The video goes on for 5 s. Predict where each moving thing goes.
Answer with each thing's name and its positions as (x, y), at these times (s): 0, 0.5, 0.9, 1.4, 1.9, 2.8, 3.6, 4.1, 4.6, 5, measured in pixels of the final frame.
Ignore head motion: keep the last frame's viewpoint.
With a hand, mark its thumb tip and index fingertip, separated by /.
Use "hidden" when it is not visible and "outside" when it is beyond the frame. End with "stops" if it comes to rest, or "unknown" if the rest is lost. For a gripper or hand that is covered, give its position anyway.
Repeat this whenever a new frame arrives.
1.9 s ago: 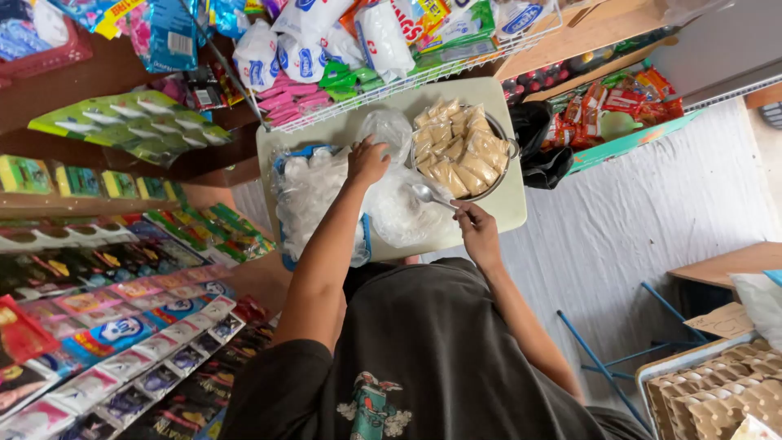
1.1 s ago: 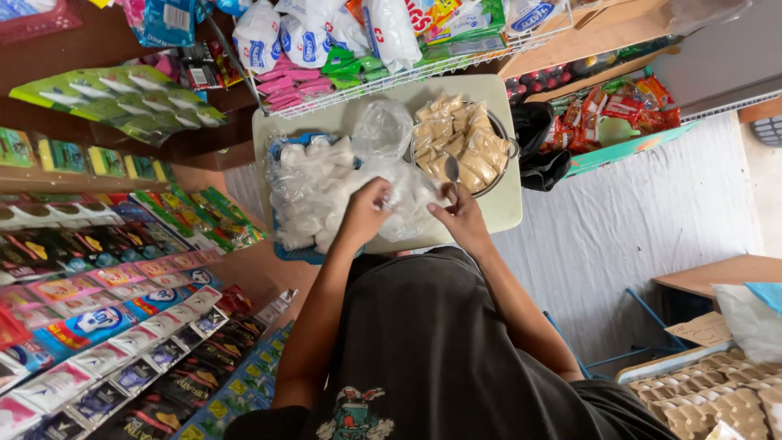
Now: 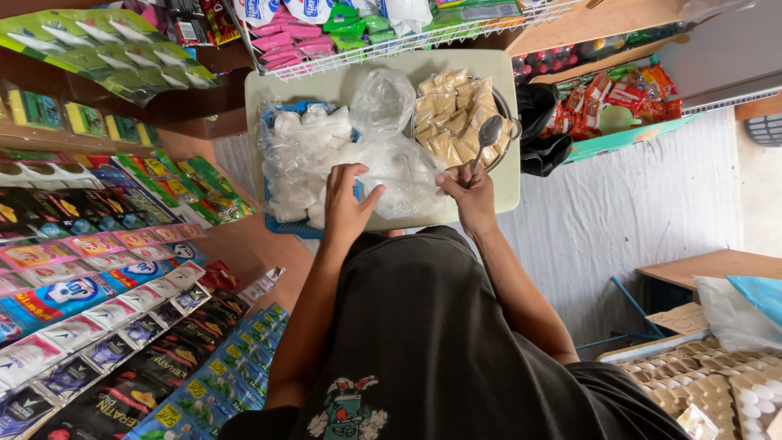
metal spoon: (484, 144) (468, 147) (454, 143) (438, 151) (420, 183) (428, 179) (423, 180) (453, 173) (438, 184) (424, 183)
small clear plastic bag: (401, 183) (413, 188) (413, 189) (400, 196) (382, 189) (383, 185) (359, 183) (389, 177) (402, 174) (402, 181)
large plastic bag of white sugar: (400, 175) (400, 175) (400, 175) (400, 175) (409, 172) (435, 173) (443, 173) stops
left hand: (383, 188)/(368, 171) (412, 181)/(407, 183) (397, 175)/(399, 176) (381, 177)/(379, 172) (402, 184)/(365, 161) (394, 173)/(382, 186) (362, 174)/(346, 160) (388, 167)/(384, 151) (399, 170)/(403, 151) (402, 177)/(411, 162)
right hand: (441, 178)/(465, 181) (427, 183)/(446, 184) (426, 180)/(437, 181) (413, 195)/(430, 191) (426, 190)/(428, 191) (436, 184)/(434, 180) (430, 182)/(428, 188) (468, 173)/(463, 183) (454, 180)/(452, 195) (433, 182)/(434, 188)

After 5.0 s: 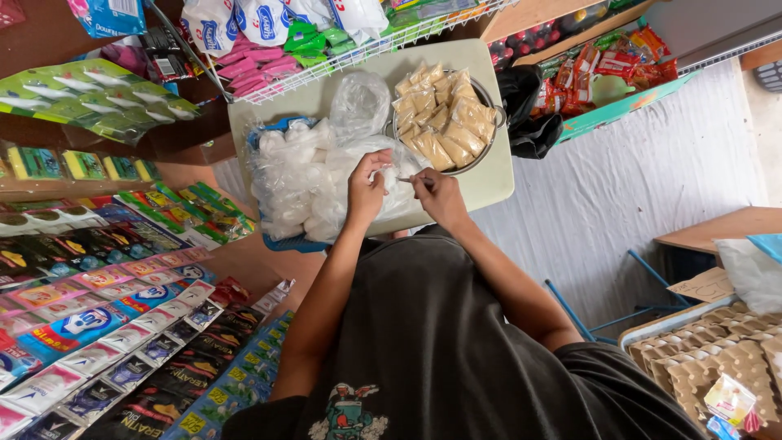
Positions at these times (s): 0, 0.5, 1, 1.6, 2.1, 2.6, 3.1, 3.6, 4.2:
metal spoon: (404, 180) (392, 186) (403, 167) (396, 173) (392, 179) (379, 189) (387, 171) (395, 175) (368, 195)
small clear plastic bag: (384, 181) (377, 197) (361, 198) (359, 193) (364, 193) (361, 198) (349, 202) (353, 198) (359, 200)
left hand: (384, 176)/(389, 161) (381, 190)/(371, 176) (360, 190)/(355, 184) (356, 176)/(355, 174) (361, 178)/(360, 173) (356, 181)/(355, 177) (345, 189)/(343, 185) (351, 184)/(350, 181) (354, 182)/(355, 180)
right hand: (413, 178)/(416, 183) (399, 193)/(404, 192) (422, 164)/(416, 165) (411, 165)/(401, 167) (410, 171)/(401, 175) (396, 195)/(391, 190) (401, 173)/(394, 170) (415, 169)/(405, 171) (379, 202)/(373, 195)

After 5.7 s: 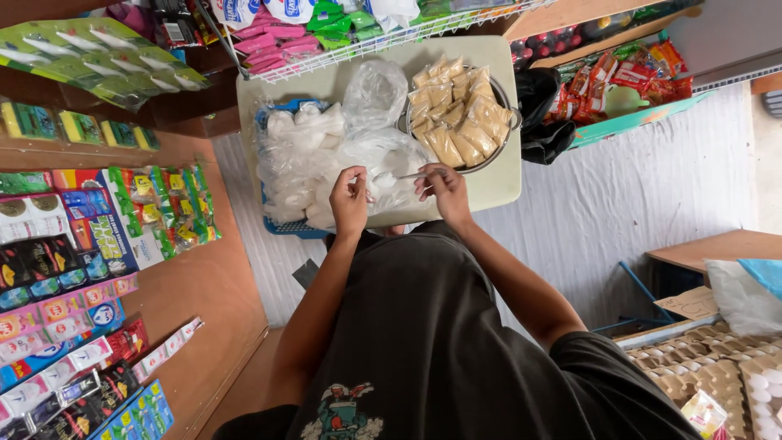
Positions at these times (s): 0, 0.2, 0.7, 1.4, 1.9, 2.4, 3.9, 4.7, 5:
metal spoon: (407, 177) (383, 186) (412, 169) (408, 173) (380, 187) (410, 165) (388, 176) (402, 175) (403, 170)
right hand: (431, 169)/(421, 172) (396, 194)/(390, 187) (430, 173)/(424, 169) (427, 173)/(417, 171) (392, 197)/(387, 189) (427, 170)/(421, 166) (410, 181)/(403, 177) (418, 172)/(409, 171) (429, 167)/(418, 167)

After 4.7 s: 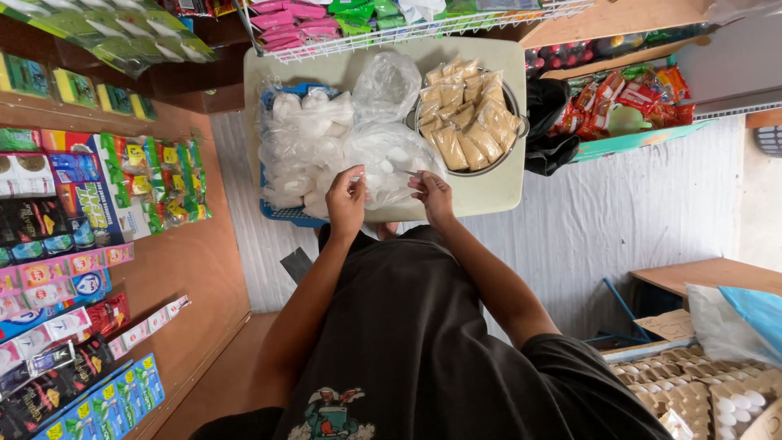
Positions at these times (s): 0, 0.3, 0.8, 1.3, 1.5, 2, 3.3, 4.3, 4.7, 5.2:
metal spoon: (411, 175) (414, 171) (393, 169) (393, 161) (386, 165) (402, 168) (455, 178) (474, 141) (429, 108) (438, 114)
small clear plastic bag: (364, 187) (367, 188) (335, 193) (271, 200) (290, 186) (303, 179) hidden hidden hidden hidden
clear pack of empty plastic bags: (387, 86) (387, 86) (387, 86) (387, 86) (387, 86) (387, 86) (395, 92) (395, 70) (404, 77) (397, 90)
left hand: (364, 179)/(362, 167) (365, 179)/(364, 169) (335, 184)/(330, 174) (261, 205)/(255, 198) (277, 190)/(270, 182) (299, 179)/(286, 172) (411, 116)/(411, 116) (403, 113)/(404, 98) (397, 138)/(392, 127) (314, 108)/(307, 99)
right hand: (427, 174)/(418, 172) (441, 170)/(430, 170) (430, 180)/(419, 175) (430, 166)/(420, 163) (422, 168)/(413, 164) (435, 169)/(425, 167) (492, 192)/(478, 187) (466, 172)/(464, 158) (404, 133)/(422, 132) (432, 109)/(440, 110)

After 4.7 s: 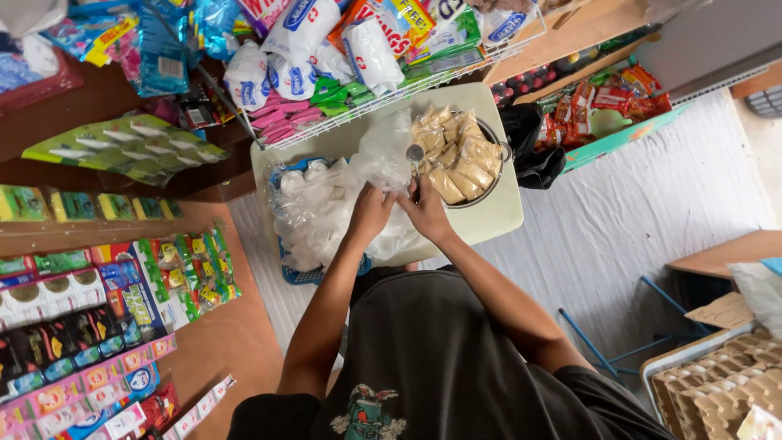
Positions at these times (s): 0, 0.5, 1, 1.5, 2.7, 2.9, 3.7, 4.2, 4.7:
metal spoon: (414, 167) (424, 167) (409, 169) (406, 158) (455, 168) (454, 166) (427, 180) (432, 195) (420, 206)
clear pack of empty plastic bags: (386, 149) (381, 161) (374, 161) (366, 160) (360, 151) stops
small clear plastic bag: hidden (327, 173) (329, 193) (331, 213) (377, 208) (376, 206) (392, 222) (379, 239) (381, 249)
large plastic bag of white sugar: (393, 229) (393, 229) (393, 229) (393, 229) (393, 229) (393, 229) (393, 229) (393, 229) (385, 206)
left hand: (393, 196)/(387, 188) (314, 196)/(307, 190) (311, 207)/(316, 201) (317, 217)/(318, 209) (329, 214)/(331, 210) (335, 218)/(331, 208) (387, 231)/(383, 223) (357, 222)/(358, 224) (378, 231)/(363, 237)
right hand: (397, 194)/(413, 189) (418, 164)/(425, 164) (403, 168)/(407, 168) (400, 167)/(404, 166) (423, 198)/(444, 198) (421, 196)/(442, 198) (402, 216)/(422, 212) (417, 222)/(438, 221) (416, 212)/(431, 217)

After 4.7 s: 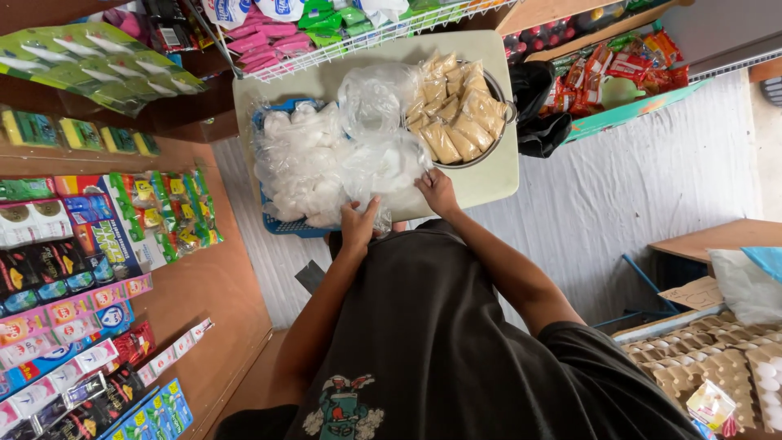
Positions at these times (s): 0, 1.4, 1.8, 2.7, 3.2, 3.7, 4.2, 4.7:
metal spoon: (422, 174) (438, 160) (406, 173) (417, 176) (414, 188) (399, 194) (411, 179) (399, 167)
small clear plastic bag: (378, 215) (359, 207) (362, 210) (364, 197) (379, 198) (381, 202) (369, 201) (364, 205)
large plastic bag of white sugar: (386, 170) (400, 177) (404, 177) (396, 179) stops
left hand: (376, 195)/(359, 200) (364, 185)/(359, 198) (369, 189)/(356, 202) (360, 190)/(352, 182) (382, 184)/(377, 182) (378, 185)/(373, 181) (367, 185)/(364, 185) (361, 193)/(358, 192)
right hand: (416, 180)/(432, 186) (445, 171)/(452, 167) (415, 182)/(417, 178) (428, 179)/(425, 177) (435, 189)/(429, 184) (415, 199)/(410, 192) (435, 188)/(429, 181) (409, 175)/(402, 166)

